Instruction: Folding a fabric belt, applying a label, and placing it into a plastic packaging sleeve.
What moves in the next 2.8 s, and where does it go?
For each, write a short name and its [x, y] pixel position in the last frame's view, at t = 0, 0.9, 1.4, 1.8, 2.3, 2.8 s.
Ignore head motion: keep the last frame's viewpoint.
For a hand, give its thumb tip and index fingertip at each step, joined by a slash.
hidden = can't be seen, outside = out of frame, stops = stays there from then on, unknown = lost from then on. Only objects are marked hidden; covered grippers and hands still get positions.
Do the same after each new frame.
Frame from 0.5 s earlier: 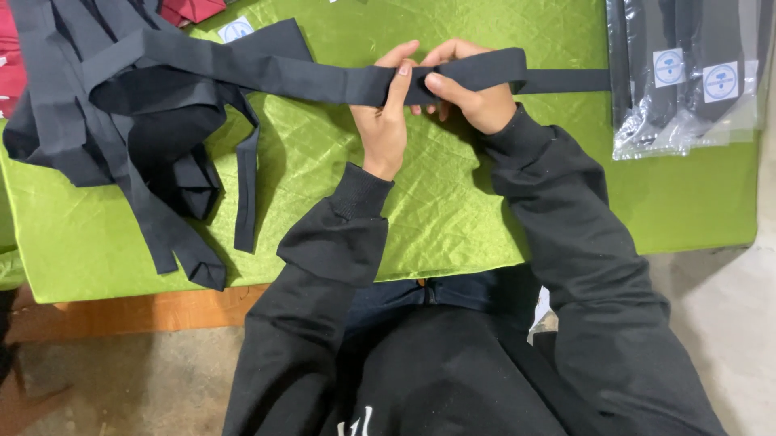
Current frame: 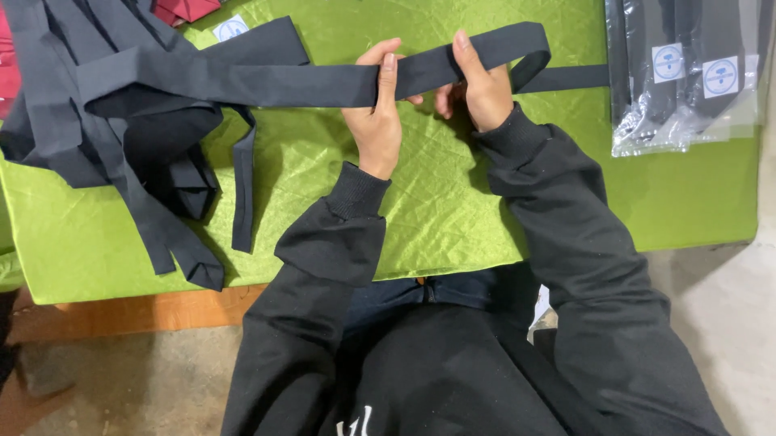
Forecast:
dark grey fabric belt: [337, 86] [338, 89] [344, 103] [357, 92] stops
left hand: [389, 60]/[398, 44] [407, 65]/[402, 42] [410, 65]/[413, 53] [399, 61]/[400, 49] [397, 62]/[396, 45] [406, 65]/[404, 52]
right hand: [457, 35]/[435, 84] [426, 64]/[423, 97] [422, 67]/[423, 101] [472, 36]/[450, 51] [467, 33]/[457, 78] [453, 40]/[445, 82]

